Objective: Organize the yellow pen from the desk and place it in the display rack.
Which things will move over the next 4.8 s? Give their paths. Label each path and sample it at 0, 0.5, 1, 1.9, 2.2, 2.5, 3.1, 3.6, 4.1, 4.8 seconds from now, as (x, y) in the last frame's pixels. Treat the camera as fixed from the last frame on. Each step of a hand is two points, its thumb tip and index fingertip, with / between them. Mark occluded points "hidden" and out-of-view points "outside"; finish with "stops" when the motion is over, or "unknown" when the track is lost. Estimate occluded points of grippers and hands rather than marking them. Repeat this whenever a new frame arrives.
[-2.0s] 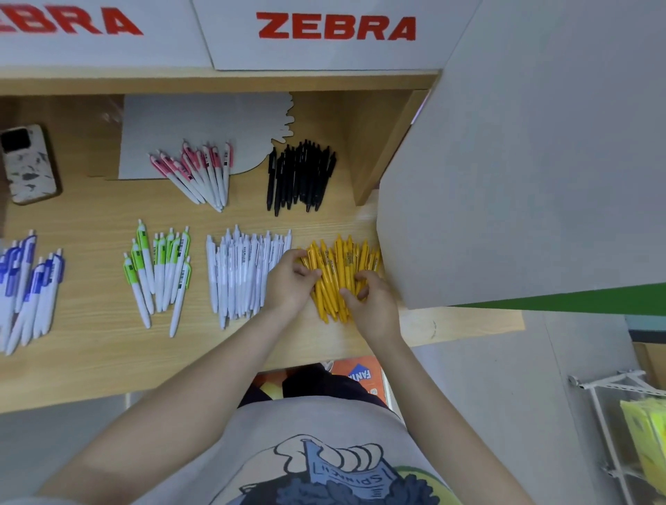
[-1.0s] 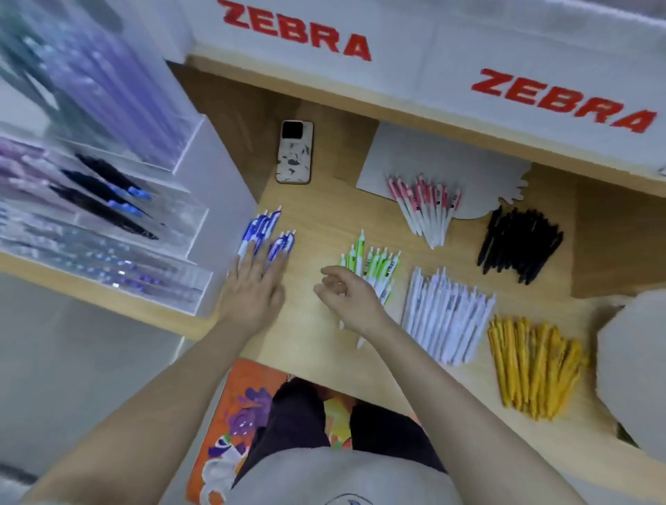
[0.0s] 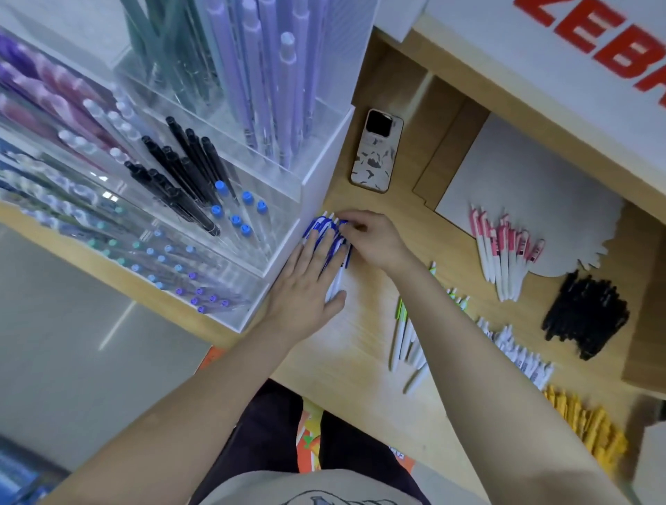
bunch of green-and-white pens: (414, 328) (414, 328) (427, 326) (410, 323) (390, 325) (382, 329) (385, 333) (384, 329) (384, 329) (377, 331)
bunch of pink-and-white pens: (504, 252) (504, 252) (504, 252) (504, 252) (504, 252) (504, 252) (504, 252) (503, 242) (467, 235) (434, 236)
left hand: (338, 287)/(336, 243) (344, 285)/(355, 245) (449, 339)/(450, 284) (427, 325)/(427, 282) (415, 330)/(422, 280) (423, 320)/(432, 279) (410, 329)/(421, 291) (417, 322)/(420, 280) (414, 322)/(419, 281) (406, 325)/(411, 283)
right hand: (347, 227)/(338, 223) (439, 290)/(439, 271) (426, 363)/(439, 349) (434, 330)/(442, 303) (423, 338)/(419, 306) (395, 363)/(430, 323) (389, 370)/(431, 312) (488, 249)/(545, 244) (456, 247)/(491, 225) (425, 250)/(454, 217)

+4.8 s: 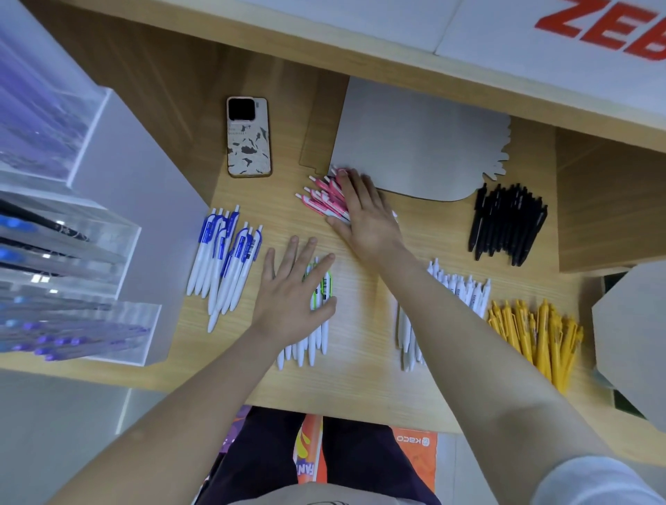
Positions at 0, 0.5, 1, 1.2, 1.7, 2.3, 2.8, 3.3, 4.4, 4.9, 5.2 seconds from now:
bunch of green-and-white pens: (309, 312) (310, 314) (325, 308) (326, 310) (311, 308) stops
bunch of pink-and-white pens: (335, 200) (321, 199) (322, 202) (328, 202) stops
bunch of black pens: (507, 223) (507, 223) (507, 223) (507, 223) (507, 223) (507, 223) (507, 223) (507, 223) (477, 224) (483, 232) (485, 236)
bunch of white pens: (442, 302) (442, 302) (442, 302) (442, 302) (452, 320) (426, 327) (436, 330) (432, 324) (418, 321) (411, 321) (415, 329)
left hand: (332, 295)/(327, 253) (332, 310)/(321, 264) (340, 310)/(344, 268) (347, 311)/(346, 269) (449, 316)/(406, 274) (425, 330)/(400, 296) (441, 326)/(397, 266) (462, 333)/(435, 272) (459, 331)/(430, 275) (463, 333)/(428, 280) (475, 259)/(447, 230)
right hand: (328, 216)/(344, 174) (319, 219)/(348, 182) (333, 229)/(359, 184) (395, 255)/(425, 224) (463, 314)/(478, 308) (435, 325)/(440, 308) (458, 321)/(455, 309) (488, 314)/(471, 297) (458, 238)/(479, 206) (468, 258)/(511, 212) (508, 244)/(526, 231)

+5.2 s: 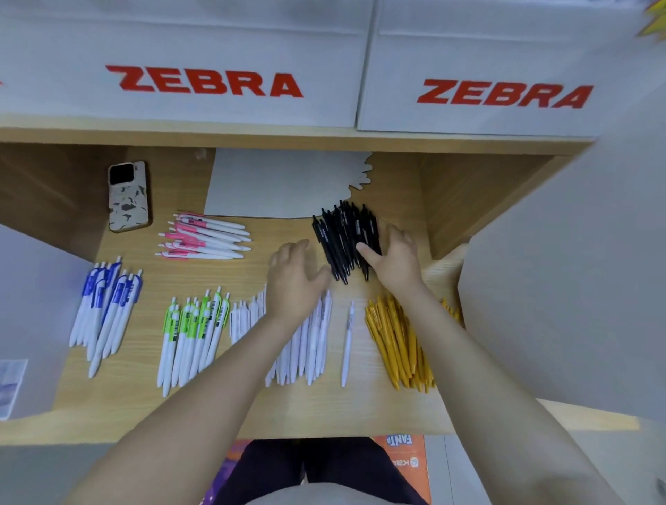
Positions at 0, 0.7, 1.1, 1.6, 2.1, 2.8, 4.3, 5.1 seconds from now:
bunch of black pens: (347, 239) (359, 233) stops
bunch of white pens: (295, 338) (295, 338) (295, 338) (289, 332) (305, 329) (304, 329) (300, 335) (312, 324)
left hand: (326, 262)/(306, 241) (347, 251)/(340, 226) (346, 260)/(331, 232) (263, 354)/(239, 332) (285, 347)/(260, 317) (288, 329)/(268, 313) (277, 328)/(274, 329) (315, 326)/(316, 312)
right hand: (361, 243)/(385, 228) (376, 236)/(381, 227) (374, 244)/(384, 235) (324, 337)/(362, 321) (332, 337)/(349, 331) (315, 324)/(338, 323) (312, 340)/(316, 333) (299, 311)/(300, 310)

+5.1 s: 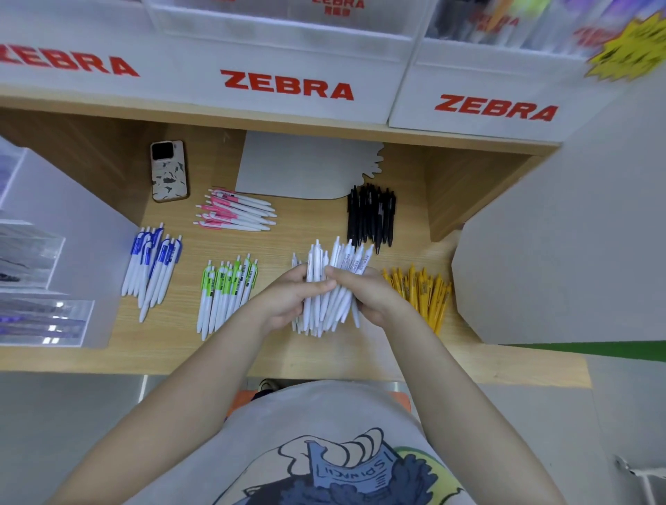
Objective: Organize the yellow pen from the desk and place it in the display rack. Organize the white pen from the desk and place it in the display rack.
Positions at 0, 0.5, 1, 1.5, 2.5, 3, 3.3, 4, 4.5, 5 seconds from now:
bunch of white pens: (331, 285) (338, 279) (332, 280) (278, 309) outside outside outside outside outside outside
white pen: hidden (361, 286) (355, 284) (306, 320) outside outside outside outside outside outside
left hand: (337, 283)/(335, 274) (363, 284)/(354, 267) (357, 283)/(353, 273) (302, 318)/(305, 312) outside outside outside outside outside outside
right hand: (325, 270)/(323, 272) (355, 268)/(339, 269) (348, 264)/(345, 272) (298, 294)/(301, 304) outside outside outside outside outside outside

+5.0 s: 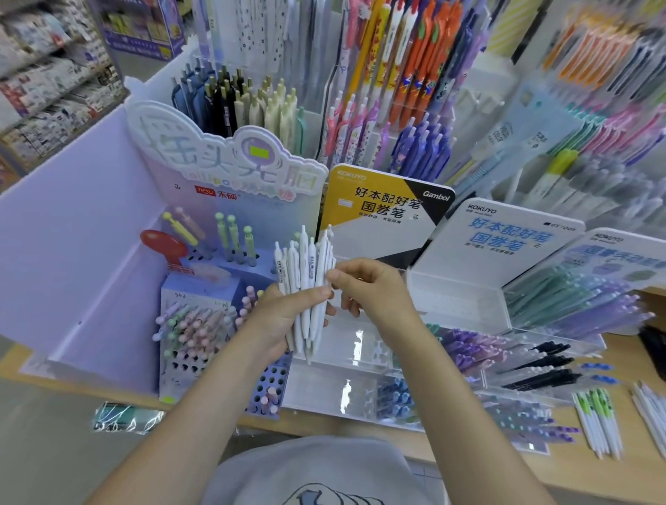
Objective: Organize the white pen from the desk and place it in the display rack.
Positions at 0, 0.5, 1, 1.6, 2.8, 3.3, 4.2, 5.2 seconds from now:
bunch of white pens: (304, 292) (287, 299) (285, 295) (292, 295) (293, 294) (308, 293) stops
white pen: (322, 286) (367, 240) (350, 240) (336, 243) stops
white pen: hidden hidden hidden (312, 282) (346, 247) stops
white pen: hidden hidden hidden hidden hidden (326, 289) (404, 246) (354, 251)
left hand: (329, 292)/(330, 279) (310, 295)/(313, 287) (305, 292)/(311, 285) (317, 295)/(316, 288) (317, 283)/(319, 281) (335, 290)/(335, 281) (336, 293)/(337, 291) (333, 289)/(331, 294)
right hand: (332, 273)/(331, 275) (381, 238)/(381, 235) (366, 234)/(365, 229) (345, 243)/(348, 246) (356, 245)/(353, 244) (343, 263)/(341, 268) (418, 229)/(415, 227) (356, 244)/(360, 252)

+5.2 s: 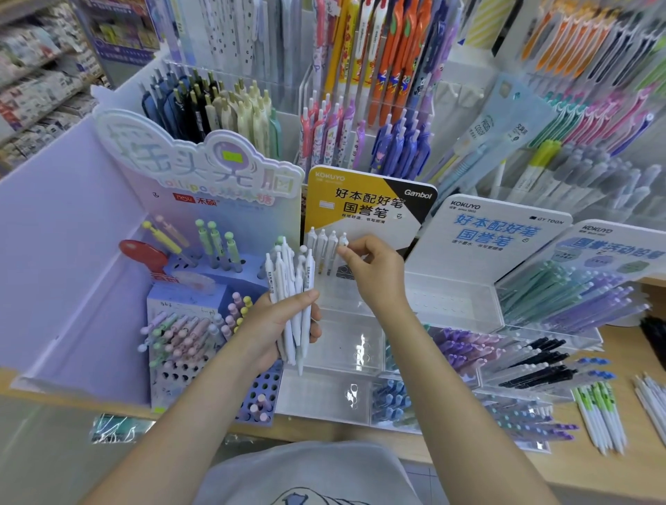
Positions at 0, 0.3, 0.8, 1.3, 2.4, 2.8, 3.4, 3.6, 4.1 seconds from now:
bunch of white pens: (291, 302) (301, 296) (310, 300) (295, 301) (303, 299) (328, 300) (321, 296) (312, 297) (312, 295)
white pen: hidden hidden (345, 297) (370, 243) (351, 254) stops
white pen: hidden hidden hidden hidden hidden (342, 303) (360, 291) (382, 262) (371, 252)
left hand: (317, 293)/(317, 297) (333, 293)/(324, 294) (343, 299)/(340, 297) (323, 291)/(322, 292) (335, 295)/(337, 290) (356, 301)/(356, 300) (352, 290)/(351, 287) (338, 287)/(342, 287) (339, 288)/(343, 295)
right hand: (342, 246)/(346, 253) (347, 251)/(345, 261) (363, 265)/(347, 265) (389, 232)/(382, 226) (361, 247)/(360, 258) (350, 274)/(350, 277) (376, 261)/(369, 260) (417, 241)/(406, 229) (386, 241)/(379, 225)

